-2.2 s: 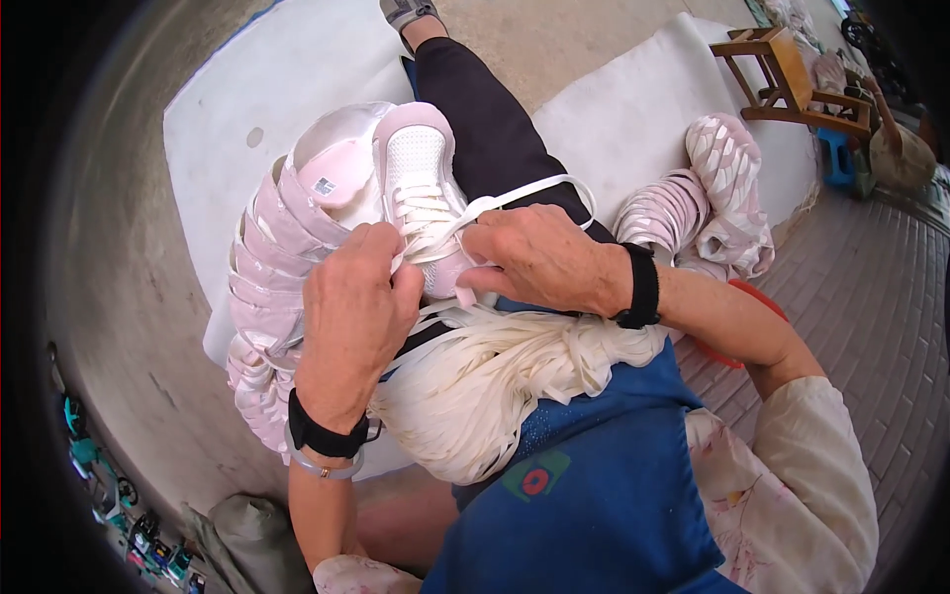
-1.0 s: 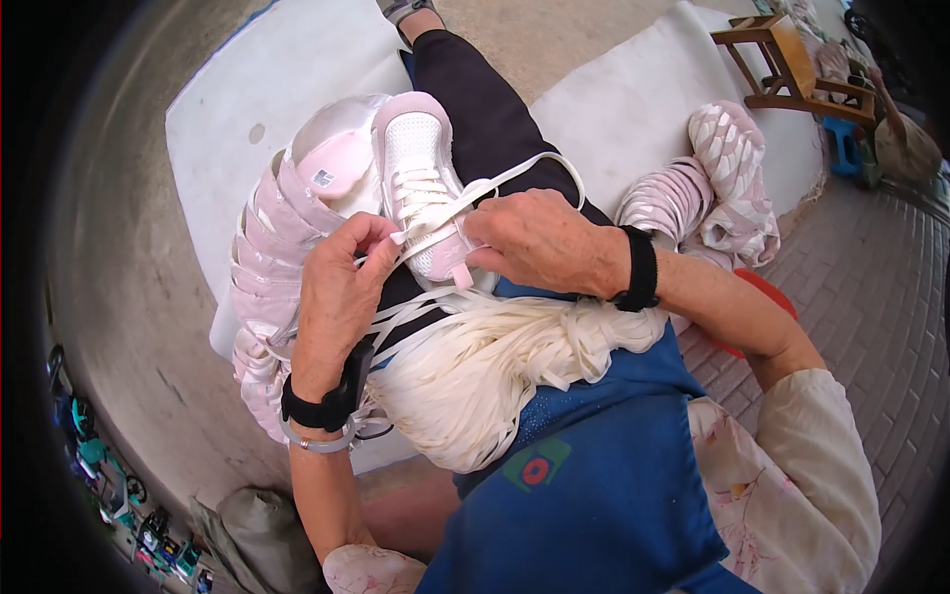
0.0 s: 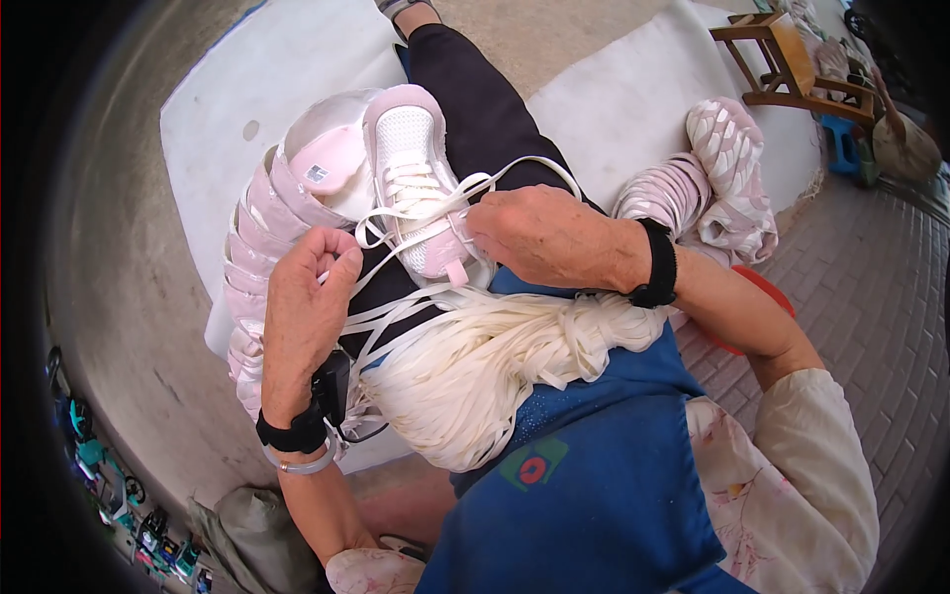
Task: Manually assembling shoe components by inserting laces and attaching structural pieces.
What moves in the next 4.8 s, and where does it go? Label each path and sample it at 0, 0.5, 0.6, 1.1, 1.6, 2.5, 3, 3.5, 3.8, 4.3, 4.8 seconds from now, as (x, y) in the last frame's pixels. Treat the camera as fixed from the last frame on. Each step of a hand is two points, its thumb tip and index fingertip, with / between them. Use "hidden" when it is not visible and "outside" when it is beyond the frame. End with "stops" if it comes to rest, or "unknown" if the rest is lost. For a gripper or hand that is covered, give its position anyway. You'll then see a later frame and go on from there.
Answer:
left hand: (357, 258)/(351, 246) (387, 275)/(383, 275) (377, 263)/(375, 259) (388, 250)/(394, 243) (397, 244)/(393, 239) (418, 243)/(399, 241) (400, 241)/(395, 240) (397, 246)/(390, 240) (401, 249)/(403, 238) (411, 252)/(409, 243) (402, 246)/(393, 245)
right hand: (493, 246)/(497, 237) (495, 226)/(498, 219) (497, 225)/(500, 219) (504, 228)/(505, 224) (503, 227)/(505, 220) (481, 254)/(504, 231) (485, 239)/(495, 208) (485, 240)/(473, 214) (478, 254)/(464, 235) (448, 259)/(449, 248) (433, 262)/(441, 247)

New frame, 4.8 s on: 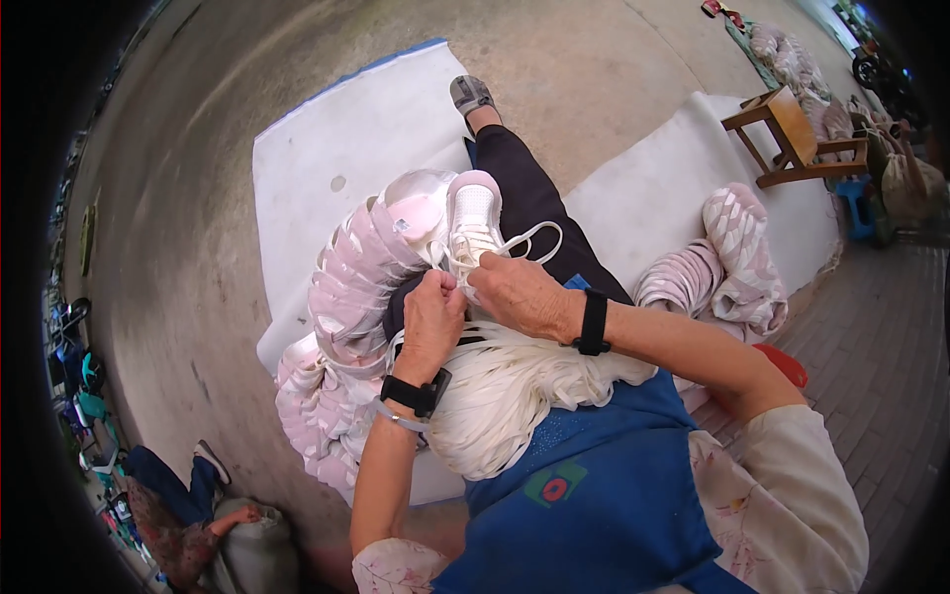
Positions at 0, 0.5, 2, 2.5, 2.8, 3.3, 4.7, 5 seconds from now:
pink and white shoe upper: (475, 233) (477, 230) (484, 239) (489, 243) (482, 243) (487, 234) (481, 245) (483, 251)
white shoelace: (477, 251) (478, 246) (478, 245) (478, 242) (495, 242) hidden hidden hidden
left hand: (457, 288)/(450, 288) (459, 286)/(453, 285) (467, 265)/(453, 268) (481, 250)/(466, 256) (460, 250)/(440, 242) (476, 345)/(413, 314) (409, 430)/(400, 422) (413, 425)/(404, 420)
right hand: (480, 298)/(487, 289) (481, 294)/(479, 283) (493, 269)/(511, 263) (485, 226)/(503, 228) (504, 212)/(512, 210) (484, 287)/(462, 265) (489, 268)/(466, 253) (487, 271)/(471, 257)

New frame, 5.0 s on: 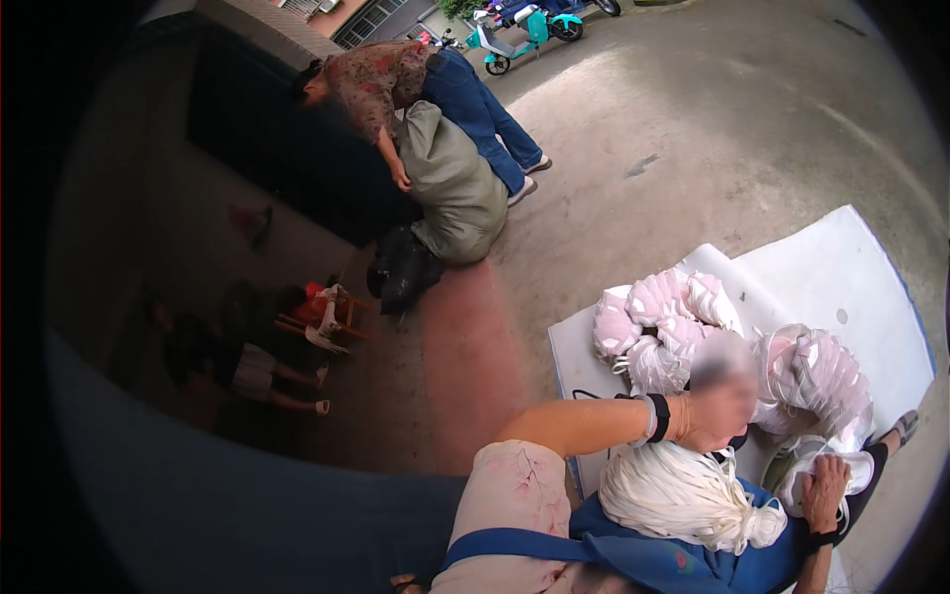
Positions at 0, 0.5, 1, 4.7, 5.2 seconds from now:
left hand: (727, 435)/(735, 429) (719, 431)/(725, 429) (714, 425)/(717, 425) (704, 450)/(727, 435) (703, 447)/(729, 433)

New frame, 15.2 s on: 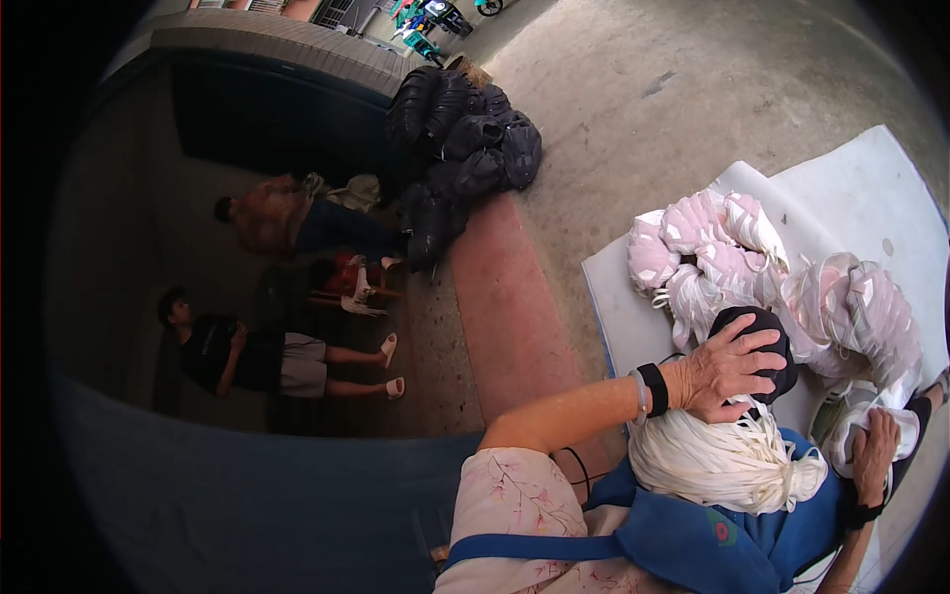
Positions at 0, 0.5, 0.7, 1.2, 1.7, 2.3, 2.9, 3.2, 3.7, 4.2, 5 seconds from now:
pink and white shoe upper: (871, 428) (871, 426) (868, 425) (864, 425) (866, 425) (866, 423) (867, 424) (867, 424) (868, 422) (868, 431) (881, 483)

